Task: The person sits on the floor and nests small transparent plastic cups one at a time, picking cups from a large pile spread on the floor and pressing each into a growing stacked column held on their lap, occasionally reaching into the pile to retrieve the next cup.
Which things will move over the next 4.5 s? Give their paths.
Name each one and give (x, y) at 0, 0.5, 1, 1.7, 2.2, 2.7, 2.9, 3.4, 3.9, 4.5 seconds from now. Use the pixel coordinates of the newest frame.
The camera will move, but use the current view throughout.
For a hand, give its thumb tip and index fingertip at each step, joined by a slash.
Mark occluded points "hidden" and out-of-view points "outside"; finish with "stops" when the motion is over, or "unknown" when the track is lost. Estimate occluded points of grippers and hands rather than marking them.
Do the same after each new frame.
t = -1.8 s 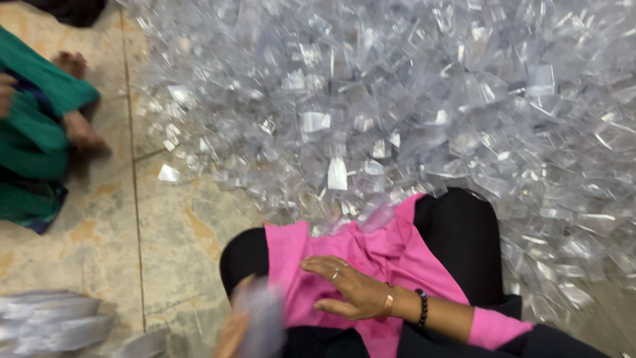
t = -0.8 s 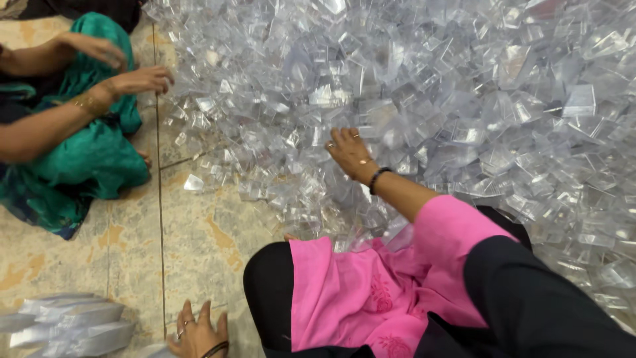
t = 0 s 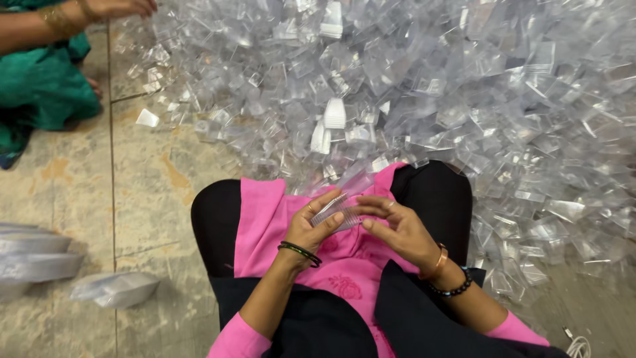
stack of clear plastic cups: (335, 213) (331, 214) (323, 229) (308, 199) (311, 194) (314, 195) (311, 215) (317, 219) (305, 214) (304, 205)
clear plastic cup: hidden hidden (347, 196) (354, 211) stops
clear plastic cup: hidden hidden hidden hidden (344, 161) (344, 187) (338, 191) hidden hidden hidden
left hand: (339, 216)/(338, 193) (340, 226)/(335, 199) (328, 217)/(333, 212) (301, 184)/(305, 182) (314, 187)/(311, 176) (328, 195)/(321, 176) (313, 200)/(320, 200) (325, 204)/(326, 201) (305, 203)/(306, 195) (308, 202)/(305, 186)
right hand: (364, 225)/(357, 200) (358, 226)/(348, 217) (356, 225)/(347, 210) (376, 148)/(384, 140) (357, 160)/(356, 157) (354, 199)/(349, 196) (357, 207)/(353, 202) (382, 196)/(379, 189) (361, 197)/(365, 189) (341, 186)/(332, 173)

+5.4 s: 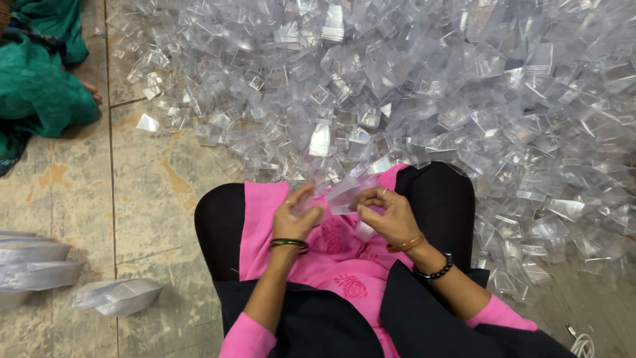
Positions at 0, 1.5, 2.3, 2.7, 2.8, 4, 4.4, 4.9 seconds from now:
stack of clear plastic cups: (310, 207) (303, 221) (308, 205) (318, 212) (320, 213) (353, 208) (325, 226) (326, 235)
left hand: (324, 208)/(316, 188) (298, 206)/(301, 201) (286, 189)/(310, 189) (300, 193)/(325, 196) (303, 194)/(329, 198) (362, 221)/(354, 185) (303, 207)/(312, 198) (326, 206)/(331, 205)
right hand: (360, 208)/(358, 200) (310, 157)/(309, 146) (313, 209)/(305, 202) (321, 224)/(317, 198) (324, 223)/(320, 200) (360, 199)/(359, 197) (328, 152)/(320, 138) (330, 188)/(325, 193)

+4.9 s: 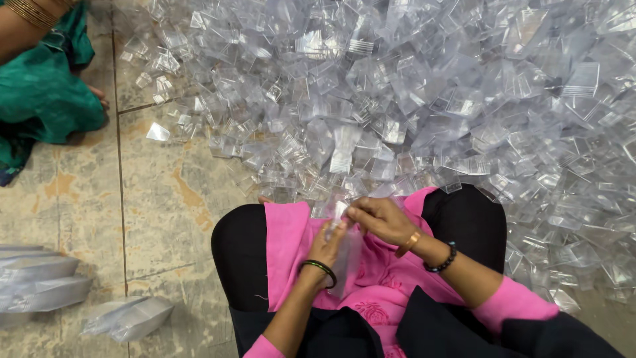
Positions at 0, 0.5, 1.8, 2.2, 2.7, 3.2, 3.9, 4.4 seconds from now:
stack of clear plastic cups: (343, 254) (302, 282) (328, 251) (343, 239) (320, 238) (313, 244) (344, 253) (251, 229)
left hand: (344, 224)/(348, 222) (292, 255)/(303, 250) (336, 232)/(337, 224) (346, 206)/(346, 204) (318, 214)/(318, 209) (310, 213)/(307, 211) (337, 211)/(342, 198) (213, 186)/(237, 177)
right hand: (351, 209)/(345, 213) (309, 166)/(303, 152) (358, 211)/(363, 195) (365, 183)/(370, 166) (309, 139)/(304, 128) (337, 171)/(333, 179) (361, 219)/(347, 212) (369, 166)/(366, 157)

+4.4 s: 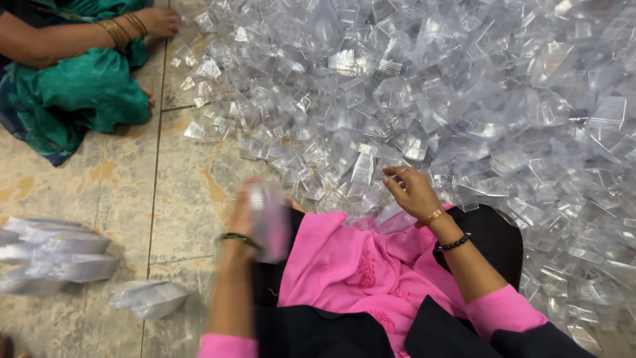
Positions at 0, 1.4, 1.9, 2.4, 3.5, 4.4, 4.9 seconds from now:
stack of clear plastic cups: (270, 225) (165, 290) stops
stack of clear plastic cups: hidden (307, 199) (353, 219) (370, 227) (335, 226) (380, 209) (379, 213)
left hand: (239, 183)/(260, 178) (300, 190)/(301, 187) (360, 209)/(356, 199) (379, 228)/(371, 212) (325, 203)/(337, 208) (383, 223)/(376, 198) (381, 222)/(373, 213)
right hand: (387, 179)/(385, 171) (339, 129)/(336, 130) (391, 203)/(384, 194) (392, 233)/(382, 226) (425, 82)/(419, 101) (413, 218)/(406, 206) (402, 220)/(400, 212)

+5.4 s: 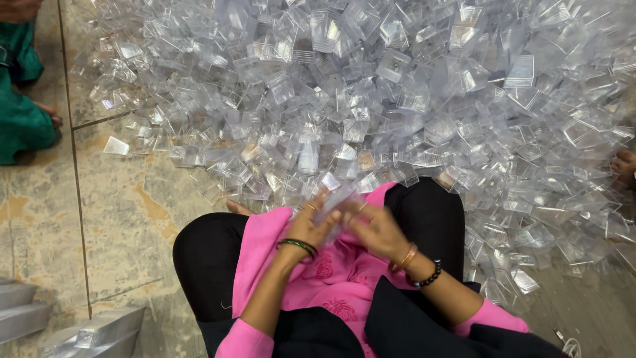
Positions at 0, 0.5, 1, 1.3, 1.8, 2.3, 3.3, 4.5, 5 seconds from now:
stack of clear plastic cups: (331, 214) (287, 237) (275, 231) (278, 246) (302, 245) (308, 243) (300, 251) (319, 233) (311, 207)
left hand: (339, 213)/(323, 189) (275, 212)/(283, 211) (267, 209)/(278, 208) (273, 221)/(281, 218) (301, 224)/(307, 224) (316, 222)/(317, 225) (286, 221)/(297, 222) (331, 213)/(329, 206) (322, 181)/(320, 182)
right hand: (346, 220)/(341, 211) (311, 128)/(309, 118) (294, 181)/(286, 170) (304, 177)/(306, 173) (347, 172)/(349, 160) (355, 212)/(344, 208) (348, 172)/(346, 169) (357, 213)/(351, 207) (364, 176)/(368, 171)

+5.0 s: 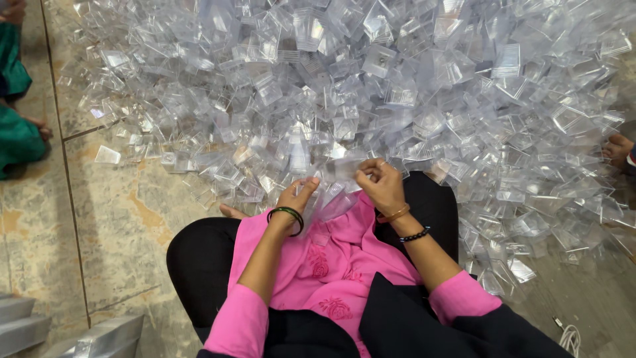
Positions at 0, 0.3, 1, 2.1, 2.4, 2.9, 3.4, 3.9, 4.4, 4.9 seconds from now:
stack of clear plastic cups: (306, 207) (302, 204) (302, 232) (327, 237) (324, 242) (334, 258) (322, 255) (296, 255) (307, 259) (304, 256)
clear plastic cup: (348, 171) (367, 159) hidden hidden hidden hidden hidden hidden hidden hidden
clear plastic cup: hidden hidden hidden (366, 178) (361, 193) (351, 211) (342, 214) (354, 196) (335, 207) (328, 202)
left hand: (315, 180)/(315, 181) (313, 190)/(297, 176) (285, 203)/(295, 196) (331, 217)/(331, 203) (325, 220)/(331, 213) (333, 222)/(345, 224) (328, 221)/(330, 220) (294, 220)/(296, 216) (302, 223)/(308, 221) (309, 225)/(312, 221)
right hand: (357, 173)/(360, 168) (376, 176)/(377, 170) (382, 113)/(383, 112) (381, 169)/(379, 166) (371, 186)/(368, 180) (359, 197)/(352, 191) (362, 211)/(353, 204) (375, 199)/(369, 193) (358, 208)/(350, 201) (352, 201)/(342, 198)

